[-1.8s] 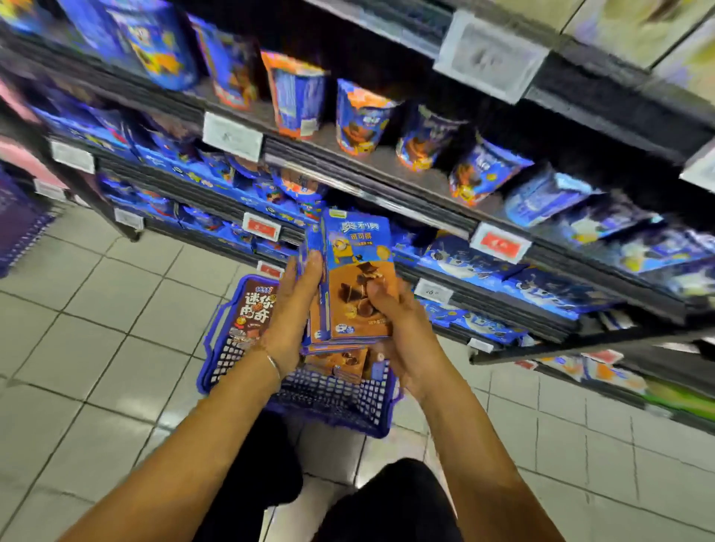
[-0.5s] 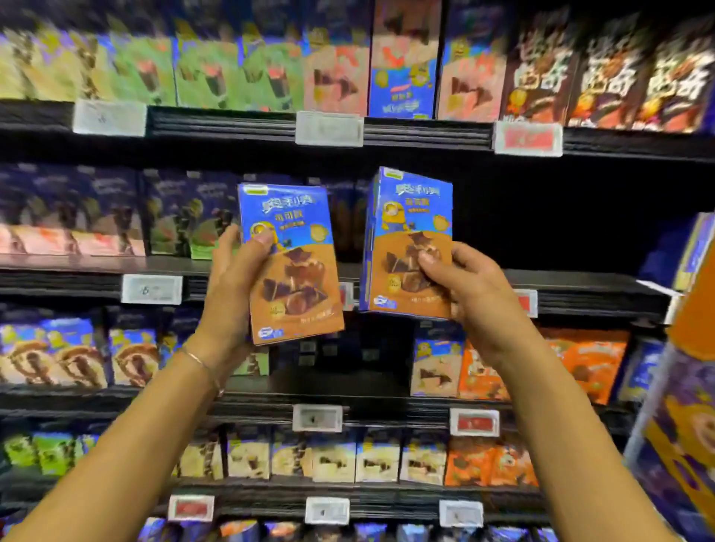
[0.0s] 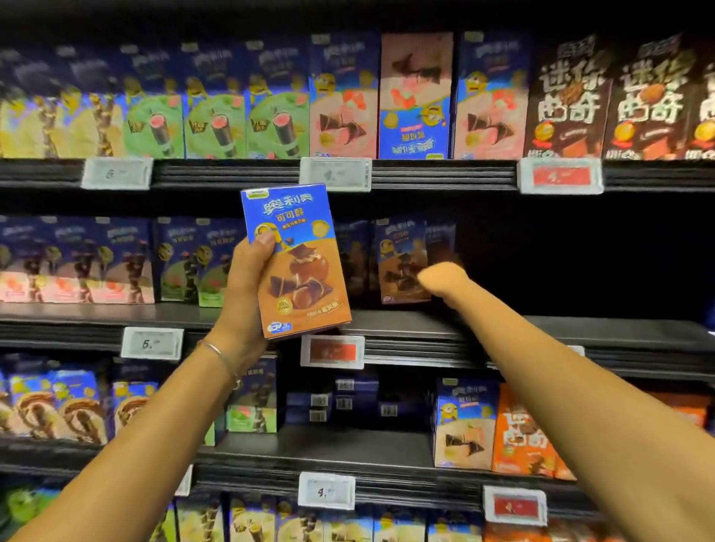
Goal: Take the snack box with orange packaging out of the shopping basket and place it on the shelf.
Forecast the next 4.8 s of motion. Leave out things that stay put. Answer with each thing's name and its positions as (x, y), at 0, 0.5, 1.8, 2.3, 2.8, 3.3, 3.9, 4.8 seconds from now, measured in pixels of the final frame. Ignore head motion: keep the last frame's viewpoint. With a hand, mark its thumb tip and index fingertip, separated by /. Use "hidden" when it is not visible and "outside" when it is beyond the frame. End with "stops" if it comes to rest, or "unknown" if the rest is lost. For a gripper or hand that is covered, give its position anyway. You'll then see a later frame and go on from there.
blue and orange Oreo snack box: (297, 262) (323, 258) (437, 246) (441, 258) (437, 258) (438, 252) stops
blue and orange Oreo snack box: hidden hidden (331, 271) (332, 271) (341, 269) (343, 268) (352, 268) (343, 262)
blue and orange Oreo snack box: hidden hidden hidden hidden hidden hidden (306, 263) (280, 260)
left hand: (273, 233)/(301, 231) (298, 237)/(289, 236) (313, 231)/(288, 239) (312, 231)/(302, 245) (317, 227)/(310, 240) (318, 229)/(310, 239) (296, 238)/(288, 237) (254, 236)/(238, 225)
right hand: (421, 273)/(426, 271) (395, 260)/(413, 252) (435, 258)/(438, 253) (427, 257)/(440, 259) (429, 264)/(438, 255) (425, 248)/(461, 234) (357, 266)/(373, 257) (353, 260)/(378, 239)

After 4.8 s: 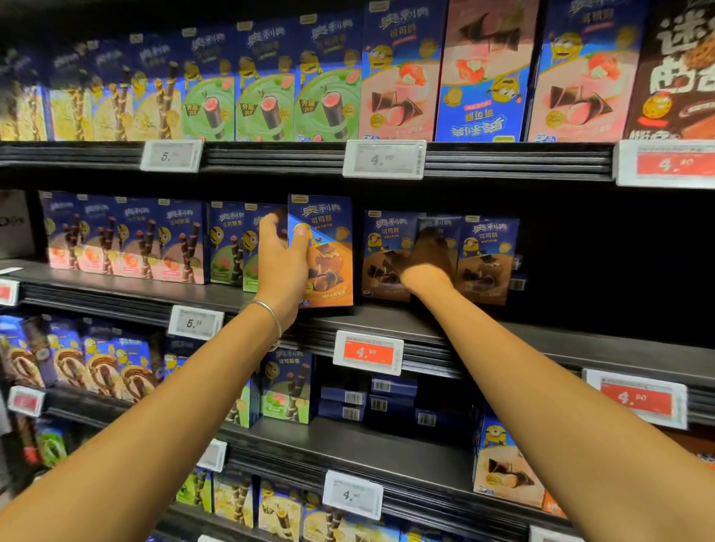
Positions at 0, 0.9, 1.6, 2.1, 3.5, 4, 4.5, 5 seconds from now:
blue and orange Oreo snack box: (389, 256) hidden (385, 275) (385, 275) (385, 275) (385, 275) (385, 275) hidden
blue and orange Oreo snack box: (322, 250) (369, 245) (444, 260) (438, 260) (437, 258) (437, 258) (439, 259) hidden
left hand: (297, 223)/(282, 211) (346, 228)/(343, 228) (433, 256)/(406, 186) (442, 269)/(427, 198) (441, 269)/(423, 215) (443, 266)/(431, 200) (446, 241)/(424, 201) (325, 540)/(331, 509)
right hand: (399, 254)/(429, 233) (386, 236)/(401, 246) (462, 273)/(467, 265) (460, 247)/(512, 230) (489, 249)/(493, 255) (487, 258)/(485, 258) (498, 238)/(495, 243) (453, 507)/(443, 499)

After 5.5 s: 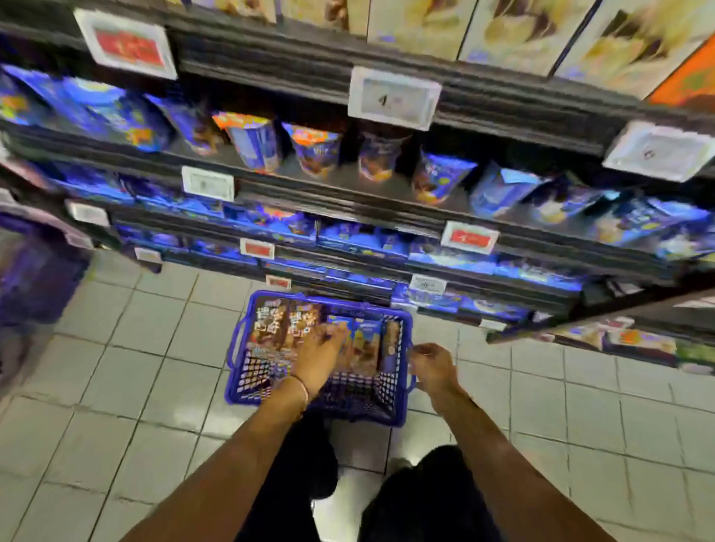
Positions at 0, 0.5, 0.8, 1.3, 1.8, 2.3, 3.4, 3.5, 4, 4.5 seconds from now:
blue and orange Oreo snack box: (390, 345) (390, 345) (387, 347) (387, 346) (370, 333) (339, 326) (327, 334) hidden hidden hidden
blue and orange Oreo snack box: (365, 346) (365, 346) (365, 346) (365, 346) (365, 346) (365, 345) (344, 318) (341, 319) (331, 325) (328, 321)
blue and orange Oreo snack box: (338, 339) (338, 339) (338, 339) (338, 339) (338, 339) (338, 339) (338, 339) (338, 339) (336, 343) (355, 330)
left hand: (343, 334)/(348, 342) (368, 330)/(371, 342) (364, 322)/(361, 332) (364, 320)/(362, 330) (359, 312)/(357, 307) (332, 301)/(328, 305) (330, 304)/(338, 299) (337, 308)/(336, 299) (331, 311)/(328, 311) (325, 306)/(324, 305)
right hand: (405, 355)/(405, 357) (367, 364)/(393, 350) (365, 369)/(379, 348) (376, 364)/(392, 333) (382, 345)/(391, 326) (369, 349)/(376, 346) (357, 326)/(357, 319) (352, 326)/(352, 319) (338, 354)/(343, 360) (368, 346)/(371, 340)

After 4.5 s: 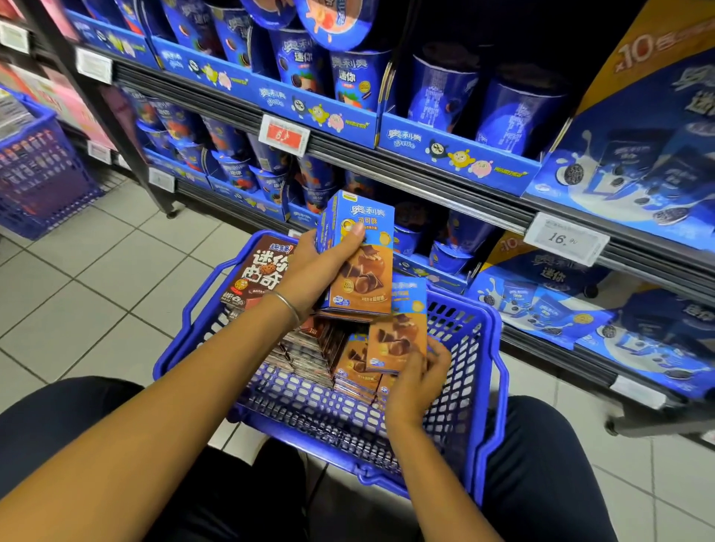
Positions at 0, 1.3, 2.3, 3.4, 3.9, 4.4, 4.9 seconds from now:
blue and orange Oreo snack box: (398, 325) (395, 265) (389, 259) (370, 237) hidden hidden hidden
blue and orange Oreo snack box: (408, 373) (408, 373) (420, 328) (424, 202) hidden hidden hidden
left hand: (364, 226)/(362, 235) (397, 262)/(339, 220) (392, 254)/(364, 231) (389, 202)/(369, 200) unknown
right hand: (416, 349)/(424, 339) (429, 312)/(425, 305) (439, 342)/(451, 330) (434, 224)/(427, 227) unknown

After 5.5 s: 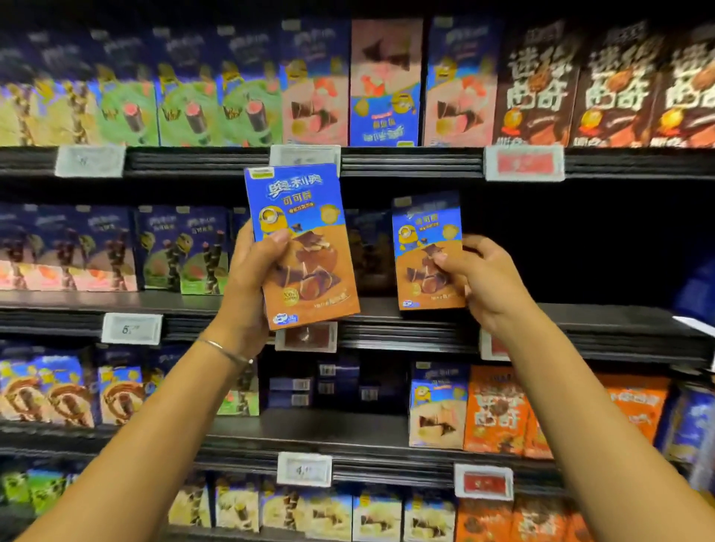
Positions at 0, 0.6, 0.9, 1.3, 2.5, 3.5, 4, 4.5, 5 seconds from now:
blue and orange Oreo snack box: hidden hidden hidden hidden (283, 243) (220, 250) (224, 251) (231, 255) (232, 256)
blue and orange Oreo snack box: (303, 246) (331, 256) (344, 258) (340, 259) (367, 250) (350, 256) (321, 253) stops
left hand: (287, 241)/(291, 226) (326, 248)/(310, 231) (337, 248)/(319, 228) (332, 250)/(314, 228) (261, 213)/(231, 208) (188, 224)/(175, 212) (193, 224)/(184, 212) (202, 225)/(193, 214) (204, 226)/(196, 214)
right hand: (432, 261)/(443, 245) (439, 266)/(440, 253) (427, 247)/(438, 246) (423, 253)/(433, 252) (366, 254)/(389, 246) (345, 262)/(372, 254) (321, 267)/(339, 261) (326, 268)/(333, 266) (327, 266)/(337, 266)

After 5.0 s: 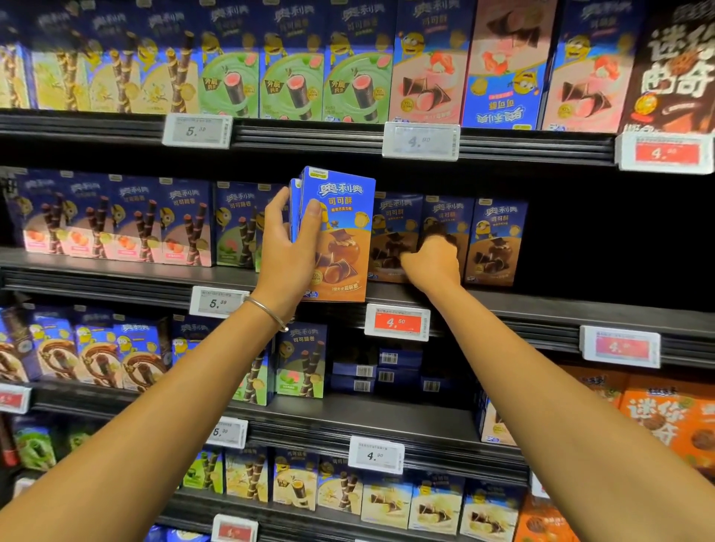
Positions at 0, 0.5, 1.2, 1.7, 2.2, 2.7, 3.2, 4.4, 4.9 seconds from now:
blue and orange Oreo snack box: hidden hidden (357, 237) (367, 240) (413, 231) (479, 245) (526, 238) (491, 245) (497, 245)
blue and orange Oreo snack box: (336, 235) (380, 239) (464, 241) (445, 241) (470, 235) stops
left hand: (308, 203)/(293, 190) (347, 200)/(337, 194) (336, 216)/(323, 198) (348, 221)/(335, 202) (396, 211)/(388, 195) (457, 222)/(438, 202) (442, 219)/(406, 192) (409, 254)/(366, 232) (407, 247)/(371, 238)
right hand: (406, 253)/(416, 253) (392, 250)/(396, 251) (474, 254)/(479, 254) (463, 259)/(465, 261) (445, 227)/(453, 226) (494, 241)/(505, 230) (538, 240)/(546, 231) (501, 260)/(494, 261) (494, 251)/(502, 250)

